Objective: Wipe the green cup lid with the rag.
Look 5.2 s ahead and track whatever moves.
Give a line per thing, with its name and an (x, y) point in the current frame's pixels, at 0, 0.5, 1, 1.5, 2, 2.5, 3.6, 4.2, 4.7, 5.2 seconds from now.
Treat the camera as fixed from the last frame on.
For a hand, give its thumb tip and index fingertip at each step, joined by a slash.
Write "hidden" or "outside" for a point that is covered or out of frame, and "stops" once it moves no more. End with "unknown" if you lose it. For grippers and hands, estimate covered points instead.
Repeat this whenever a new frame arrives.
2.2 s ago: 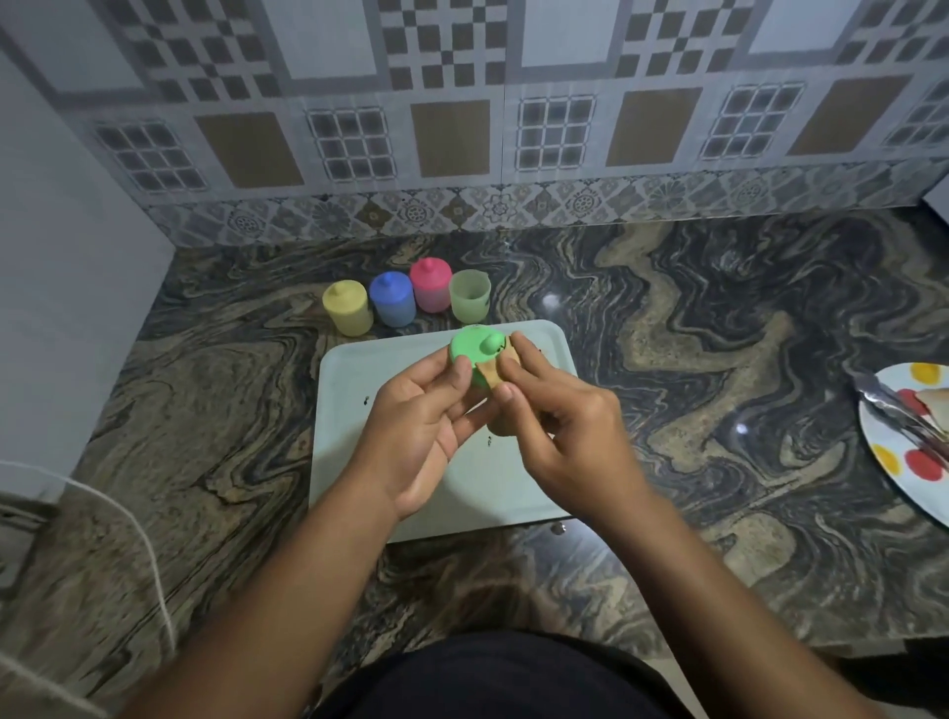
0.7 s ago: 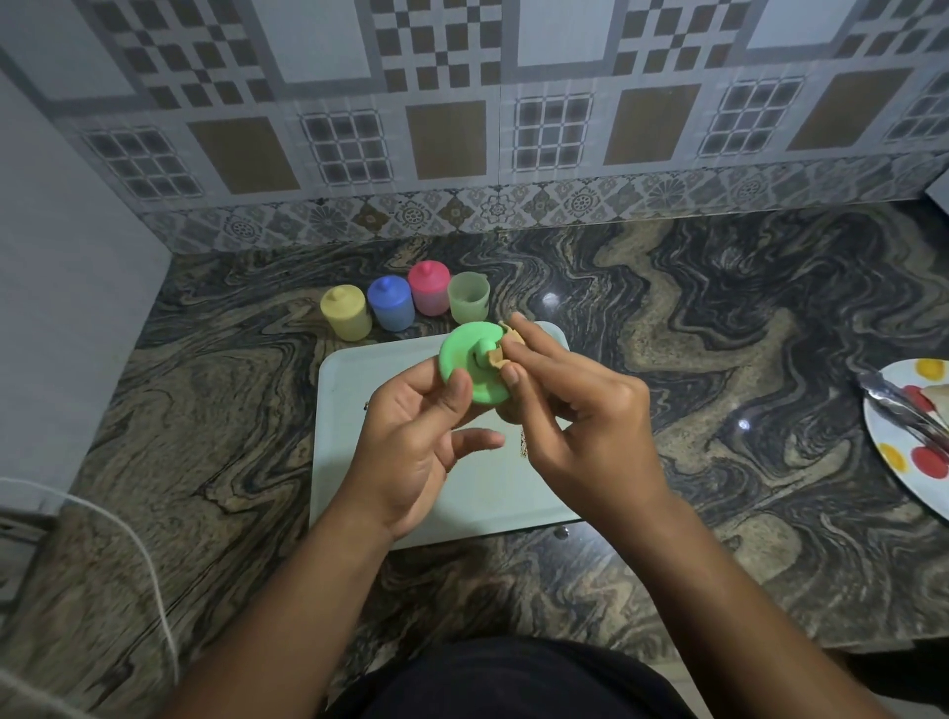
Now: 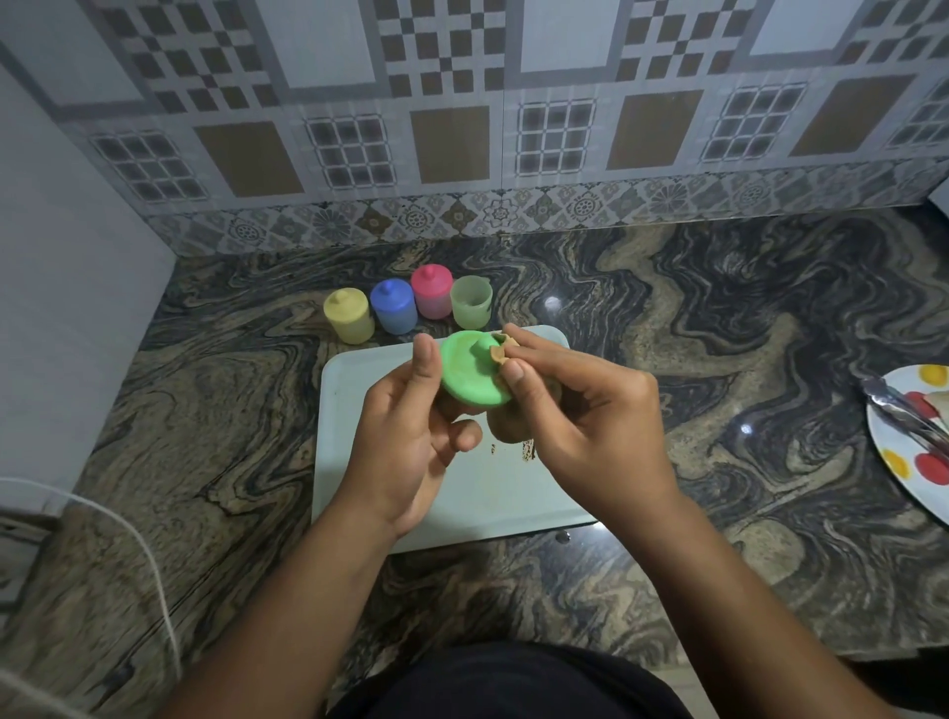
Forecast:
green cup lid with knob: (476, 368) (471, 364) (464, 364) (469, 368) (461, 348) (465, 356) (469, 351) (470, 355) stops
tan cloth rag: (501, 356) (493, 347) (485, 350) (492, 349) (497, 342) (513, 351) (501, 340) (501, 340) (494, 338) (494, 335)
left hand: (434, 341)/(488, 354) (436, 350)/(483, 353) (419, 337)/(474, 351) (433, 354)/(488, 359) (430, 347)/(479, 334) (437, 354)/(474, 353) (430, 343)/(484, 331) (454, 356)/(486, 352) (437, 354)/(478, 361) (443, 350)/(478, 355)
right hand: (519, 368)/(506, 351) (512, 357)/(498, 342) (505, 361)/(490, 346) (511, 361)/(496, 344) (501, 362)/(494, 336) (517, 363)/(512, 307) (511, 371)/(500, 342) stops

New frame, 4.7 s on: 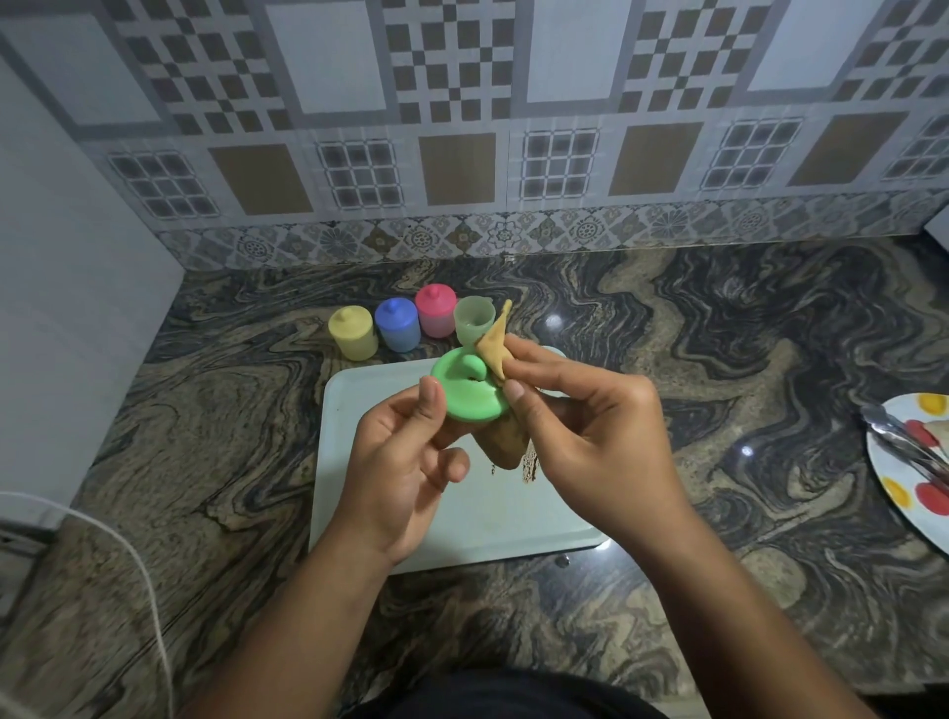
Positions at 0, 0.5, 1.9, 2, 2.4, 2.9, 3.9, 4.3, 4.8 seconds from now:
green cup lid with knob: (470, 384) (470, 384) (462, 377) (467, 368) (473, 379) (467, 373) (452, 367) (451, 374) (448, 367)
tan cloth rag: (498, 363) (498, 360) (510, 377) (516, 371) (522, 412) (512, 415) (504, 398) (489, 345) (505, 366)
left hand: (442, 378)/(482, 386) (448, 375)/(482, 381) (405, 343)/(478, 340) (441, 356)/(477, 345) (437, 369)/(480, 362) (447, 379)/(471, 373) (419, 374)/(458, 355) (423, 374)/(457, 352) (412, 364)/(456, 345)
right hand: (513, 392)/(502, 370) (515, 388)/(502, 367) (506, 386)/(509, 376) (510, 379)/(515, 369) (517, 360)/(523, 359) (506, 362)/(503, 372) (501, 338)/(497, 355) (505, 366)/(486, 349) (507, 360)/(481, 327)

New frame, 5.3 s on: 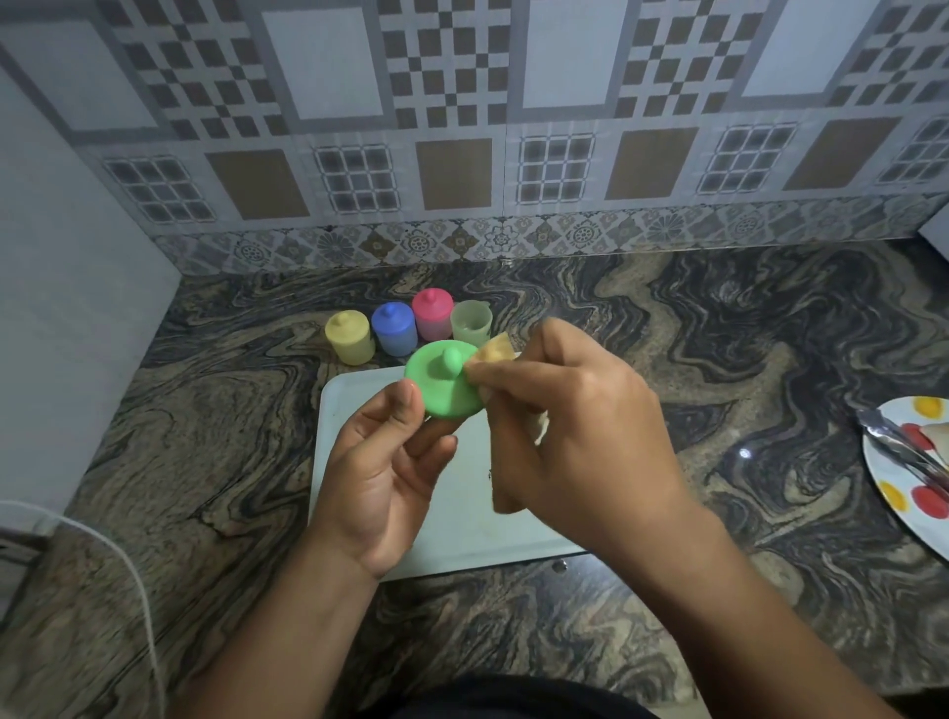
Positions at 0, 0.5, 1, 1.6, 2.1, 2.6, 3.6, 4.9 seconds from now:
green cup lid with knob: (445, 378) (429, 368) (434, 367) (428, 368) (429, 376) (432, 382) (458, 362) (444, 361)
tan cloth rag: (501, 411) (473, 355) (498, 444) (475, 342) (489, 452) (472, 340) (485, 300) (534, 382)
left hand: (422, 382)/(449, 362) (399, 374)/(434, 351) (394, 379)/(427, 354) (399, 368)/(431, 351) (398, 385)/(426, 371) (392, 378)/(429, 369) (432, 377)/(460, 364) (417, 358)/(448, 342)
right hand: (490, 383)/(467, 371) (469, 385)/(444, 368) (494, 353)/(472, 335) (472, 372)/(452, 366) (473, 360)/(451, 349) (479, 363)/(460, 356) (501, 336)/(484, 329) (496, 363)/(492, 346)

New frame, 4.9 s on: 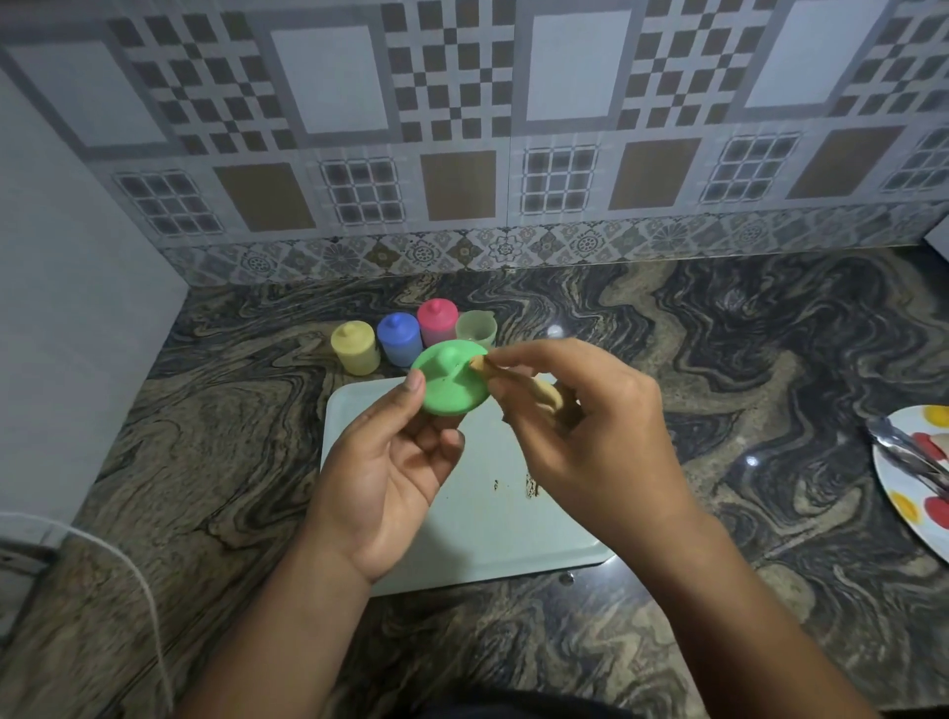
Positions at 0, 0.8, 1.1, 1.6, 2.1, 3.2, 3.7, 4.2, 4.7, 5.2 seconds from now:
green cup lid with knob: (451, 375) (451, 377) (447, 375) (439, 360) (431, 359) (433, 370) (455, 392) (441, 372) (445, 392) (442, 373)
tan cloth rag: (541, 396) (543, 510) (534, 408) (456, 374) (534, 391) (462, 368) (498, 442) (486, 422) (495, 448) (494, 452)
left hand: (424, 373)/(455, 356) (440, 387)/(467, 375) (433, 390)/(454, 375) (411, 370)/(446, 355) (414, 370)/(440, 341) (415, 379)/(443, 367) (417, 369)/(460, 367) (423, 381)/(455, 372) (408, 366)/(455, 359) (404, 357)/(462, 335)
right hand: (503, 377)/(499, 361) (499, 363)/(491, 361) (492, 372)/(481, 365) (462, 397)/(453, 385) (479, 358)/(473, 352) (473, 380)/(462, 375) (489, 352)/(477, 332) (498, 376)/(482, 343) (493, 379)/(472, 348) (495, 372)/(478, 341)

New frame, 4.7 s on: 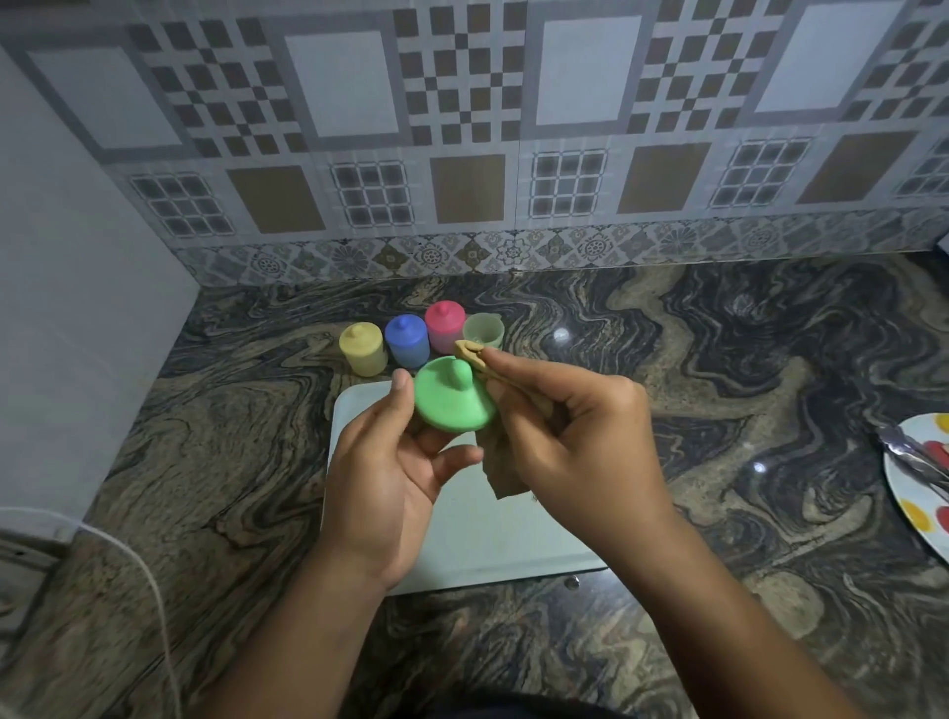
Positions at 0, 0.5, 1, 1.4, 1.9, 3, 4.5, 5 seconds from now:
green cup lid with knob: (454, 394) (451, 376) (445, 374) (453, 393) (464, 364) (445, 378) (470, 329) (491, 315)
tan cloth rag: (503, 451) (502, 454) (501, 439) (487, 431) (506, 496) (494, 458) (520, 374) (522, 343)
left hand: (417, 368)/(464, 361) (413, 359)/(472, 337) (410, 356)/(470, 337) (408, 372)/(458, 355) (446, 385)/(475, 363) (423, 389)/(446, 367) (466, 330)/(456, 327) (491, 316)/(480, 314)
right hand: (501, 382)/(481, 351) (503, 375)/(487, 344) (498, 382)/(480, 354) (506, 379)/(475, 349) (478, 392)/(475, 381) (493, 362)/(492, 378) (531, 362)/(521, 328) (534, 315)/(525, 312)

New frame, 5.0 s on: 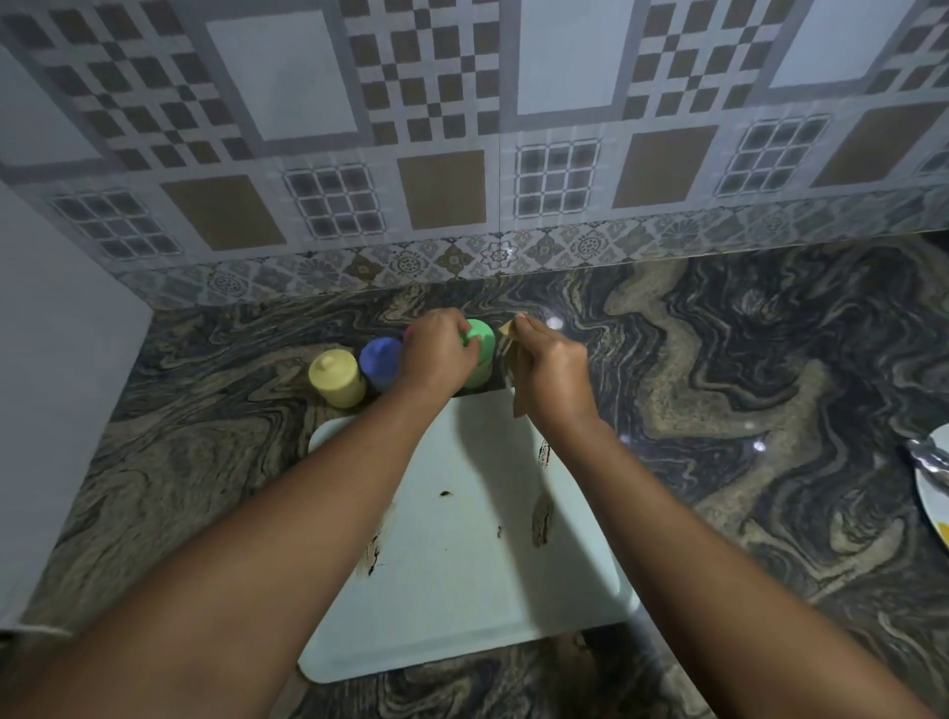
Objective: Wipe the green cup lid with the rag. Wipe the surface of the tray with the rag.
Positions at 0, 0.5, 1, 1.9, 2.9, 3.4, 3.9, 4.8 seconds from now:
green cup lid with knob: (477, 338) (484, 351) (479, 344) (468, 363) stops
tan cloth rag: (515, 371) (518, 370) (520, 370) (526, 418) (499, 491) (469, 453) (426, 539) (410, 509)
left hand: (478, 338)/(466, 335) (476, 347)/(470, 332) (475, 343)/(474, 327) (504, 407)/(494, 336) (484, 511)/(462, 479) (388, 451)/(414, 447) (362, 427)/(426, 459) (374, 466)/(387, 409)
right hand: (526, 340)/(516, 333) (534, 346)/(527, 320) (542, 348)/(529, 322) (520, 366)/(513, 354) (479, 474)/(484, 406) (560, 430)/(523, 394) (456, 541)/(460, 494) (471, 480)/(472, 441)

